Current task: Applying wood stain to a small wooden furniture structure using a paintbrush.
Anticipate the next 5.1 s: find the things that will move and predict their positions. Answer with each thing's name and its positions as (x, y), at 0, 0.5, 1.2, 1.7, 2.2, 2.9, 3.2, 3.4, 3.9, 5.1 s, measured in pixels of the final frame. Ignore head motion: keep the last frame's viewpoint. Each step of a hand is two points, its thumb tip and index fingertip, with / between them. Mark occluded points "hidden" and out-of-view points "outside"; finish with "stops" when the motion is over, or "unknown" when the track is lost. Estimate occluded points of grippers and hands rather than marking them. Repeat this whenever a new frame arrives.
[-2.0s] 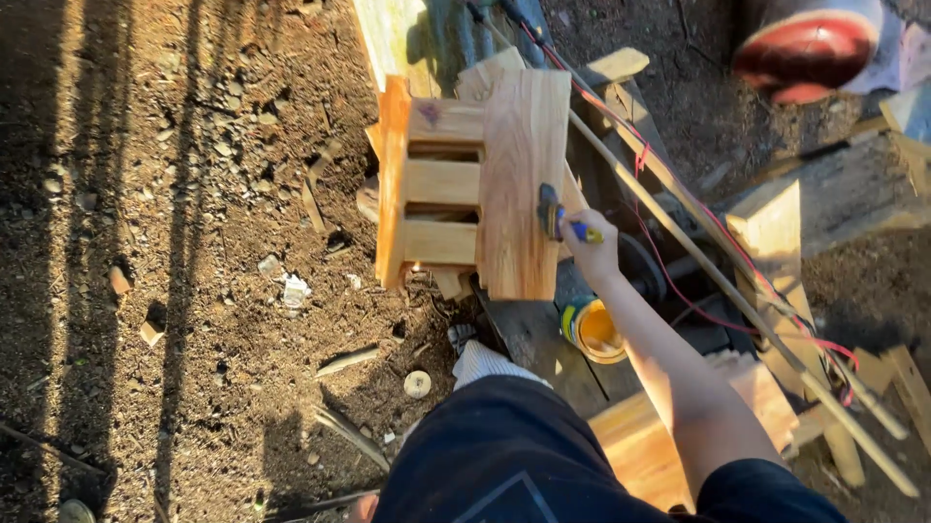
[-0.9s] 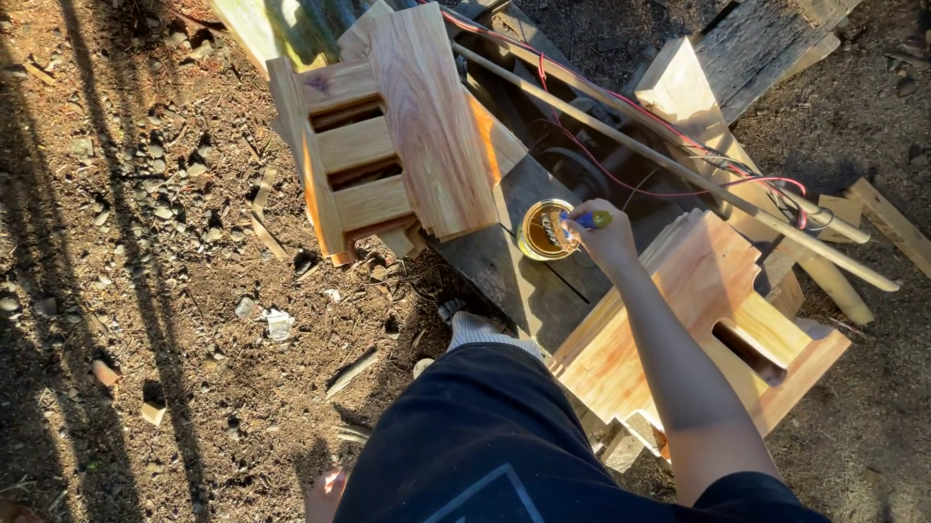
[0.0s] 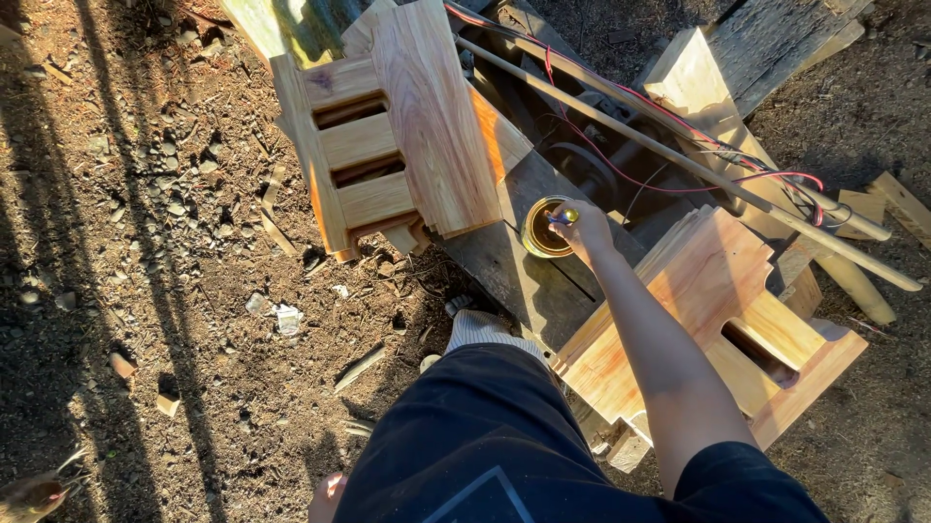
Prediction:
blue-handled paintbrush: (559, 218) (613, 218) (684, 243) (738, 268) (785, 381) (758, 407) (758, 377) (771, 362) (679, 361) (603, 415)
slatted wooden furniture panel: (713, 334) (713, 334) (713, 334) (713, 334) (710, 313) (700, 317) (697, 319) (691, 323) (674, 342) (708, 354)
left hand: (345, 470)/(341, 469) (372, 487)/(361, 480) outside/(405, 512) outside (432, 457)/(426, 452) (580, 366)/(578, 366) (582, 367)/(580, 373) (578, 372)/(574, 376) (528, 391)/(522, 386) (487, 505)/(478, 501)
right hand: (552, 228)/(552, 219) (605, 224)/(611, 217) (671, 250)/(677, 246) (766, 297)/(751, 292) (820, 397)/(790, 379) (798, 415)/(781, 400) (799, 381)/(785, 374) (804, 358)/(789, 354) (701, 352)/(695, 345) (602, 426)/(602, 423)

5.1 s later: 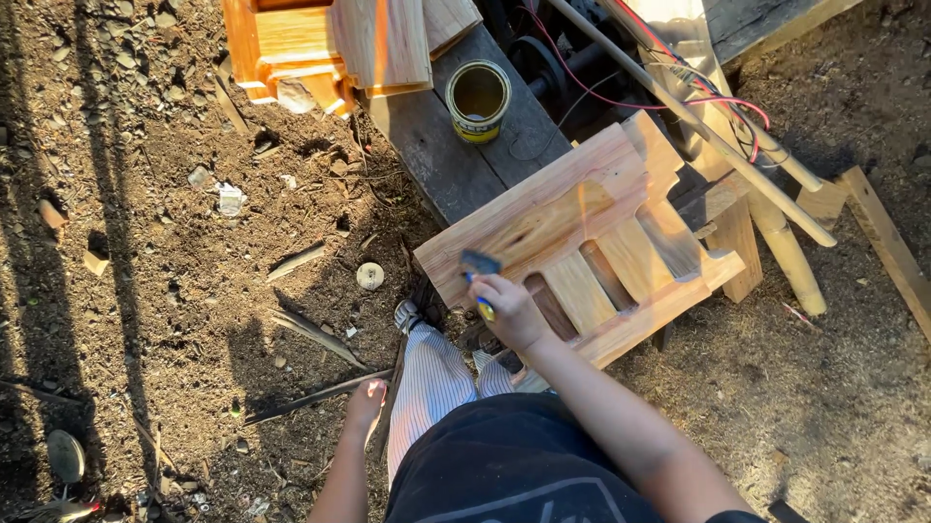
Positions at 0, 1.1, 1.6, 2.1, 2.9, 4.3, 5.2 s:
blue-handled paintbrush: (480, 283) (603, 178) (619, 206) (662, 204) (733, 147) (613, 230) (447, 305)
left hand: (383, 381)/(378, 379) (363, 421)/(360, 419) (356, 432)/(354, 429) (349, 427)/(347, 426) (347, 435)/(343, 432) (330, 437)/(331, 431) (304, 397)/(305, 391)
right hand: (478, 294)/(476, 288) (608, 171)/(606, 156) (633, 200)/(629, 192) (643, 220)/(646, 206) (712, 155)/(718, 148) (593, 242)/(592, 238) (443, 308)/(439, 303)

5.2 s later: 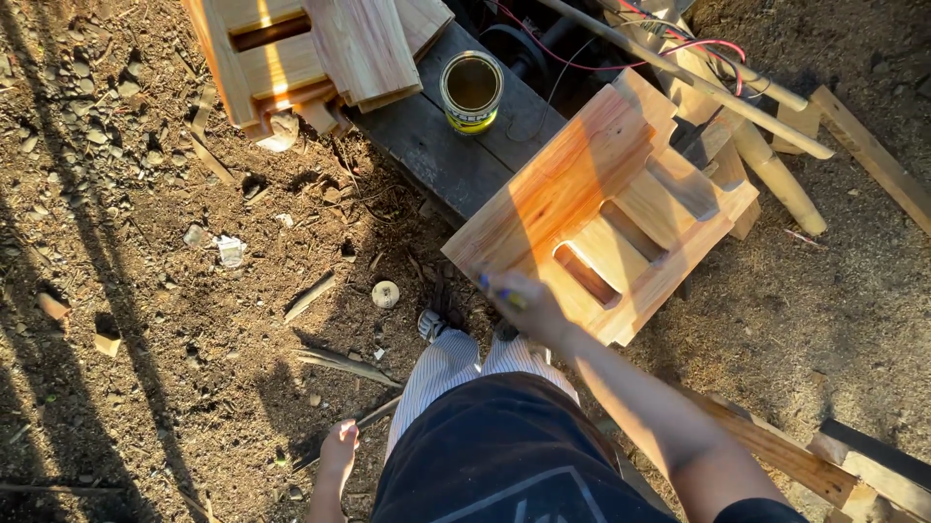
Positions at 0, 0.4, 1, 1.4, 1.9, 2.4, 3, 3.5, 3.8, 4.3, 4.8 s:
blue-handled paintbrush: (495, 289) (439, 290) (491, 245) (500, 259) (509, 272) (555, 247) (568, 256) (583, 243) (686, 161) (675, 130) (555, 180)
left hand: (355, 422)/(354, 416) (338, 408)/(338, 402) (330, 382)/(332, 378) (326, 373)/(329, 368) (327, 375)/(328, 369) (328, 380)/(331, 374) (365, 402)/(363, 397) (415, 396)/(411, 391) (434, 397)/(429, 391) (484, 361)/(480, 352) (468, 390)/(461, 385)
right hand: (491, 294)/(487, 288) (446, 300)/(443, 299) (492, 246)/(496, 241) (507, 264)/(509, 254) (512, 278)/(513, 271) (553, 251)/(555, 245) (579, 250)/(582, 243) (597, 235)/(598, 231) (688, 161)/(695, 152) (663, 147)/(668, 138) (552, 178)/(550, 173)

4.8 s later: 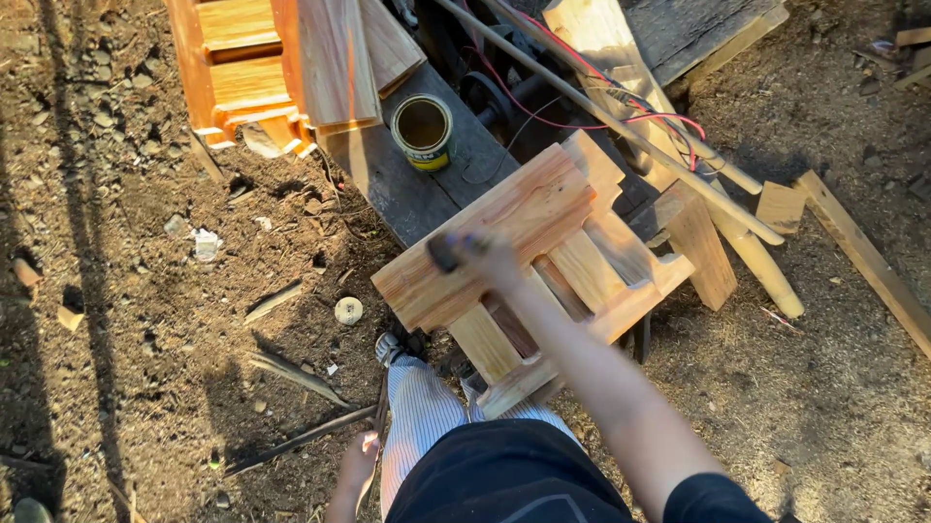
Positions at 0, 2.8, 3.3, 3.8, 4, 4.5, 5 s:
blue-handled paintbrush: (460, 250) (443, 86) (464, 93) (509, 110) (570, 152) (666, 306) (636, 302)
right hand: (456, 248)/(457, 243) (435, 86)/(442, 77) (458, 95)/(464, 88) (517, 97)/(521, 91) (590, 147)/(586, 138) (691, 305)/(684, 299) (664, 299)/(657, 292)

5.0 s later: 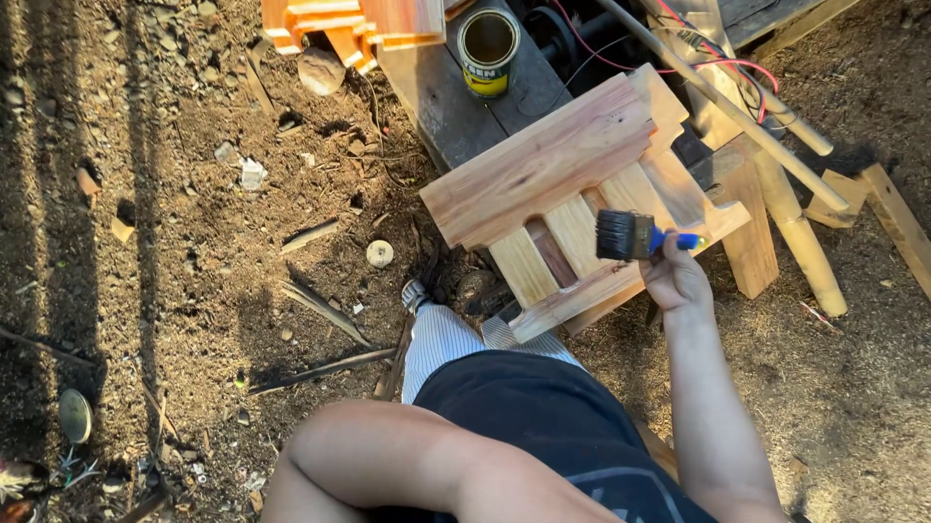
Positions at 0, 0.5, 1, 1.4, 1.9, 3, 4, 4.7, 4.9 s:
blue-handled paintbrush: (649, 238) (556, 247) (473, 220) (458, 236) (477, 248) (535, 308) (543, 221) (547, 184) (550, 178)
right hand: (678, 236)/(672, 231) (567, 227)/(571, 213) (469, 220)/(471, 207) (453, 244)/(444, 235) (481, 263)/(472, 248) (549, 314)/(536, 300) (554, 232)/(541, 219) (556, 178)/(550, 170) (558, 180)/(553, 169)

